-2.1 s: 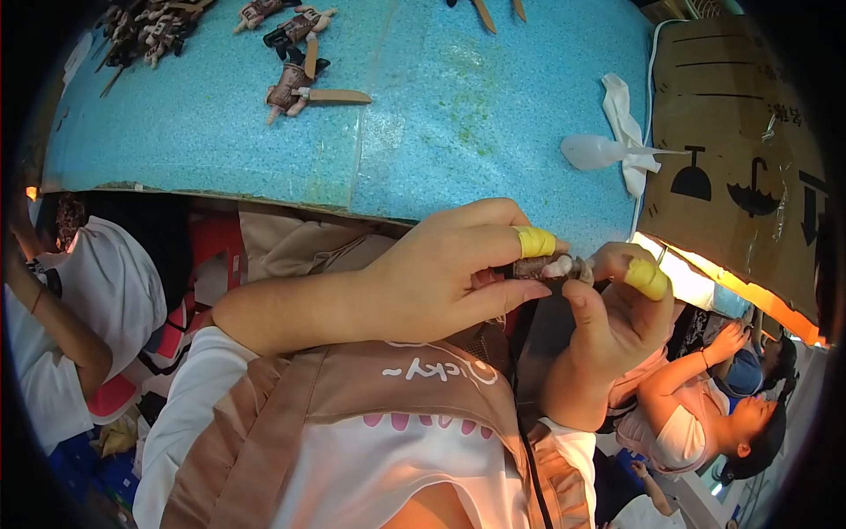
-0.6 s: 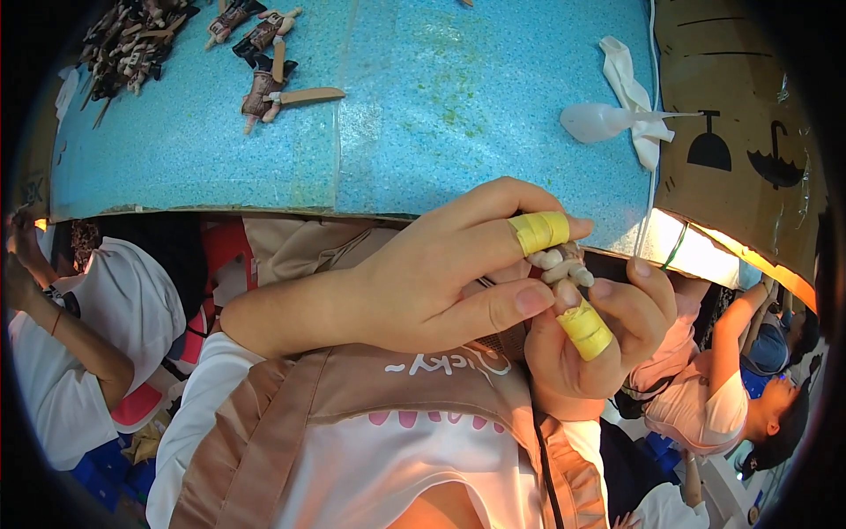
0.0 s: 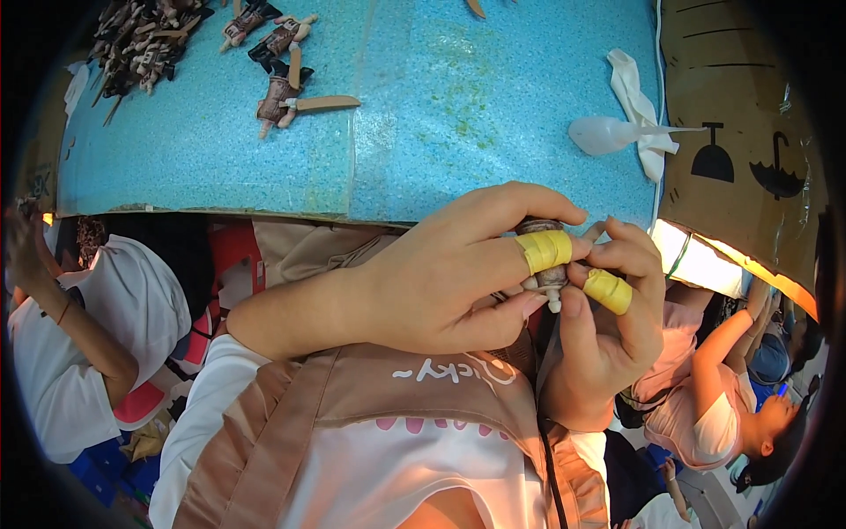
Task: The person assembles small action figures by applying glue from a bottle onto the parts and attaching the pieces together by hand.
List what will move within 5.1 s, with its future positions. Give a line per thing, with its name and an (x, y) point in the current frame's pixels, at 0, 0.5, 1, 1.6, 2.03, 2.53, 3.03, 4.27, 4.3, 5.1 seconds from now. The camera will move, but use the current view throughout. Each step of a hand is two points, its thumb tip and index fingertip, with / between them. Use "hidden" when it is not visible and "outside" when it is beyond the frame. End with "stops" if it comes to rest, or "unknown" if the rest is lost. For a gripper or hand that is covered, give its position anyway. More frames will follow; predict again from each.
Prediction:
small brown action figure with sword: (545, 264) (542, 259) (553, 256) (548, 273) (557, 291) (561, 291) (553, 262) (525, 241) (526, 242) (520, 277)
small beige figure collar piece: (551, 287) (547, 273) (583, 253) (562, 246) (569, 261) (575, 264) (564, 234) (525, 273) (525, 272) hidden
left hand: (525, 300)/(577, 245) (523, 282)/(573, 238) (526, 282)/(553, 234) (527, 308)/(551, 227) (524, 360)/(557, 246) (527, 369)/(568, 244) (518, 339)/(557, 220) (513, 296)/(560, 156) (513, 297)/(562, 160) (503, 282)/(571, 211)
right hand: (554, 289)/(577, 273) (551, 279)/(567, 267) (569, 275)/(599, 247) (503, 324)/(576, 252) (533, 359)/(586, 245) (539, 369)/(584, 249) (540, 330)/(571, 221) (529, 286)/(550, 229) (532, 289)/(552, 232) (538, 280)/(546, 256)

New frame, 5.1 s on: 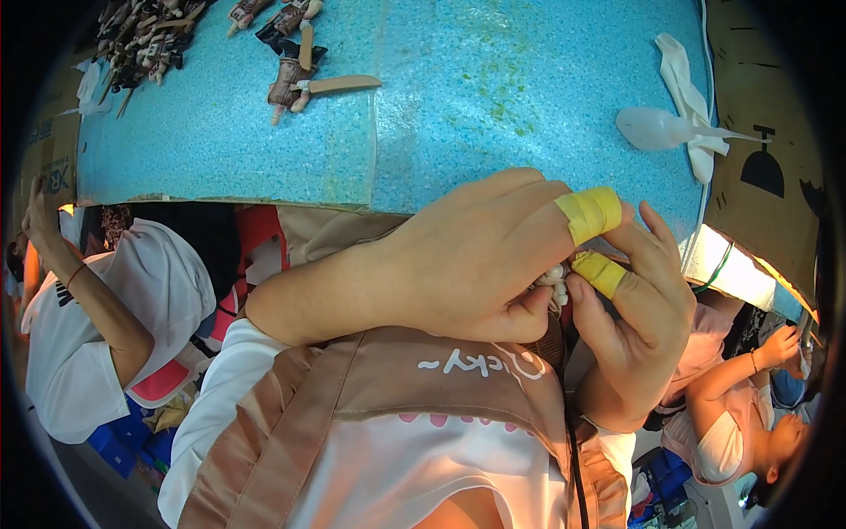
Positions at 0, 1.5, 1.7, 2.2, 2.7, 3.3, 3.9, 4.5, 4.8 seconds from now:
small brown action figure with sword: (290, 83) (290, 83) (288, 80) (472, 92) (568, 174) (588, 190) (591, 191) (585, 191) (583, 190)
small brown action figure with sword: (287, 21) (287, 21) (287, 21) (415, 5) (421, 10) stops
translucent glue bottle with long nozzle: (656, 128) (633, 129) (673, 149) (716, 233) (720, 310) (656, 353) (656, 352) (662, 349) (664, 353)
left hand: (533, 283)/(612, 213) outside (318, 84)/(287, 28) (472, 80)/(487, 58) (581, 205)/(587, 152) (590, 222)/(605, 178) (585, 221)/(608, 177) (582, 219)/(604, 179) (580, 216)/(605, 178)
right hand: (571, 284)/(582, 260) (618, 155)/(646, 129) (653, 162)/(666, 135) (728, 249)/(699, 190) (741, 351)/(729, 273) (668, 408)/(686, 376) (667, 411)/(682, 375) (662, 403)/(690, 373) (677, 407)/(687, 373)

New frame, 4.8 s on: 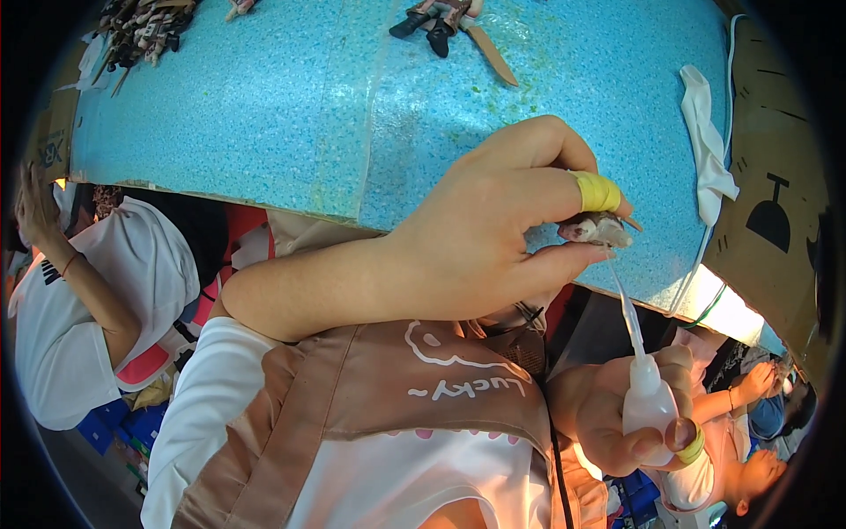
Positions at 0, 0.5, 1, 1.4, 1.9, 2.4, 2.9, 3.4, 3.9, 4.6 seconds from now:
small brown action figure with sword: (592, 229) (590, 227) (590, 225) (587, 218) (573, 201) (556, 204) (607, 291) (595, 317) (588, 316) (587, 312)
translucent glue bottle with long nozzle: (649, 407) (657, 400) (650, 404) (655, 398) (694, 209) (682, 201) stops
small beige figure collar piece: hidden hidden hidden hidden hidden hidden hidden (642, 331) (613, 328) (590, 325)
left hand: (585, 254)/(616, 220) (575, 245)/(614, 209) (575, 248)/(611, 205) (574, 243)/(606, 201) (552, 230)/(577, 184) (522, 215)/(538, 154) (582, 316)/(609, 251) (568, 338)/(612, 292) (556, 328)/(615, 289) (556, 339)/(616, 290)
right hand: (654, 456)/(669, 426) (650, 441)/(679, 418) (646, 457)/(669, 425) (655, 447)/(678, 413) (649, 210)/(673, 185) (766, 259)/(776, 257) (735, 338)/(742, 332) (613, 340)/(655, 336) (586, 345)/(633, 334) (585, 327)/(615, 301)

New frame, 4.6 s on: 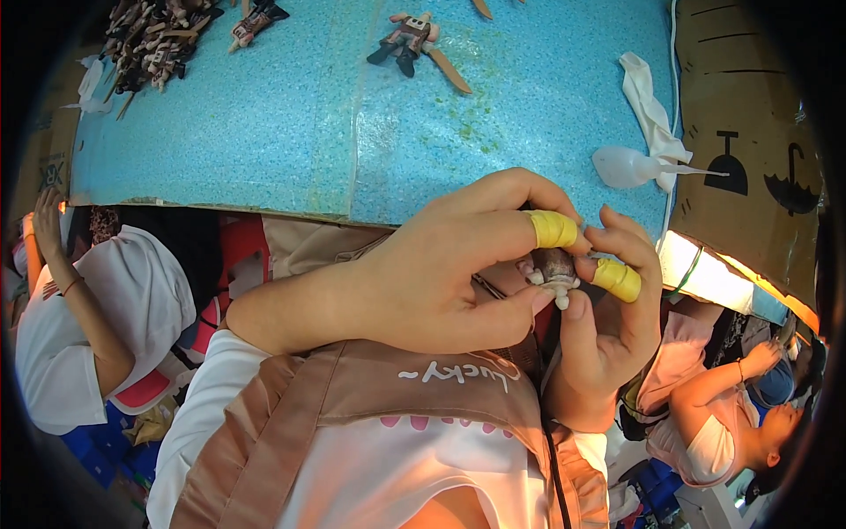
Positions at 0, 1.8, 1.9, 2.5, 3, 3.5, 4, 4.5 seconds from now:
small brown action figure with sword: (554, 268) (561, 265) (560, 265) (567, 263) (536, 257) (517, 236) hidden hidden
small beige figure collar piece: (560, 283) (573, 236) (571, 236) (580, 236) (540, 262) (520, 252) hidden hidden
left hand: (530, 297)/(576, 245) (531, 338)/(560, 225) (530, 340)/(559, 225) (531, 339)/(564, 219) (526, 296)/(538, 149) (515, 272)/(538, 152) unknown
right hand: (559, 290)/(580, 259) (534, 341)/(583, 229) (534, 341)/(581, 230) (536, 340)/(586, 234) (530, 277)/(566, 244) (524, 285)/(585, 233) (598, 183)/(658, 151) (595, 181)/(641, 155)

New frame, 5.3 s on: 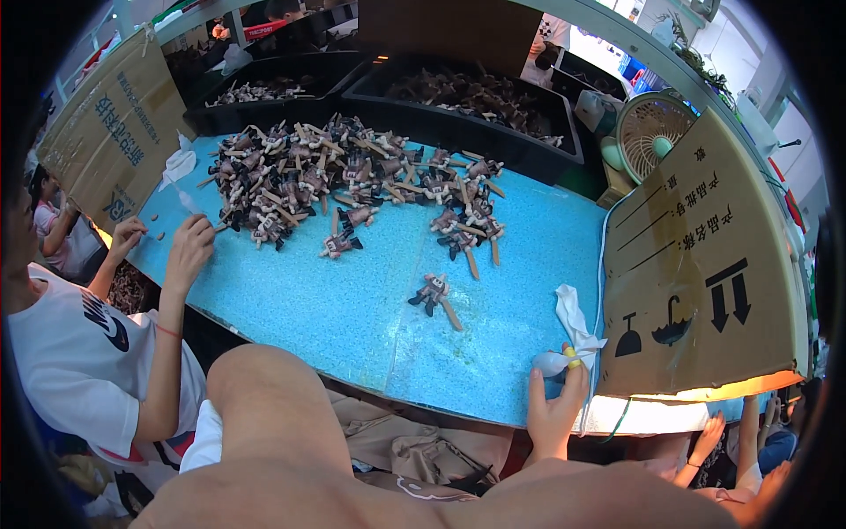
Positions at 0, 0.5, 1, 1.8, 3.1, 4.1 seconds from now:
small brown action figure with sword: (431, 292) (431, 292) (431, 292) (431, 292) (493, 359) (492, 360)
translucent glue bottle with long nozzle: (551, 362) (557, 365) (574, 343) (553, 351) (545, 448) (533, 440)
left hand: (423, 467)/(420, 489) (303, 416)/(308, 447) unknown
right hand: (535, 375)/(565, 352) (540, 366)/(563, 346) (558, 349)/(578, 335) (538, 353)/(552, 342) (543, 477)/(560, 463) (538, 468)/(545, 460)

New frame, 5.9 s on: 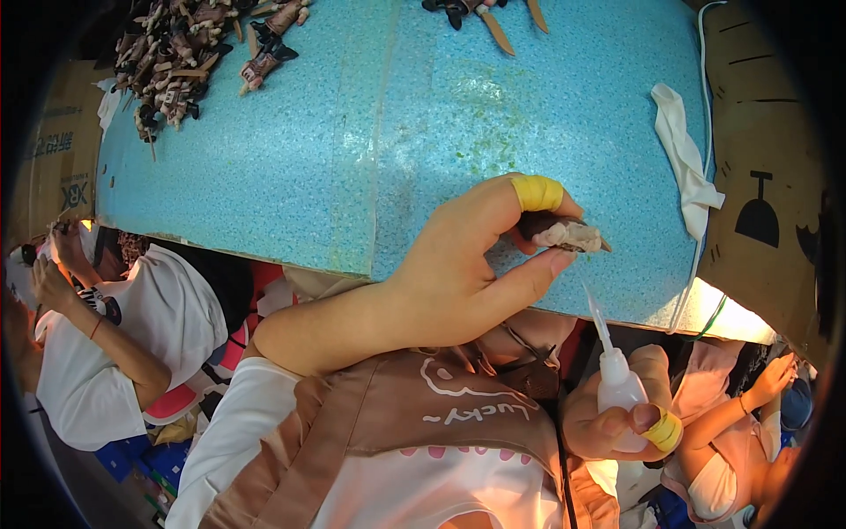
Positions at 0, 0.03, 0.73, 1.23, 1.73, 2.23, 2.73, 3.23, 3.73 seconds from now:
small brown action figure with sword: (562, 234) (561, 233) (519, 202) (506, 205) (581, 282) (540, 282) (559, 301) (566, 301) (537, 306)
translucent glue bottle with long nozzle: (621, 398) (619, 399) (638, 205) (654, 220) stops
small beige figure collar piece: hidden hidden hidden hidden (664, 345) (595, 285) (609, 304) (588, 308) (543, 325)
left hand: (542, 260)/(562, 212) (541, 259)/(561, 211) (517, 227)/(526, 175) (504, 225)/(510, 171) (565, 321)/(593, 259) (535, 314)/(554, 254) (538, 323)/(579, 264) (533, 314)/(575, 268) (516, 335)/(549, 281)
right hand: (618, 425)/(641, 401) (615, 426)/(639, 401) (610, 216)/(650, 201) (738, 214)/(742, 207) (641, 358)/(682, 347) (574, 309)/(617, 301) (579, 331)/(630, 307) (554, 332)/(605, 330) (551, 334)/(576, 301)

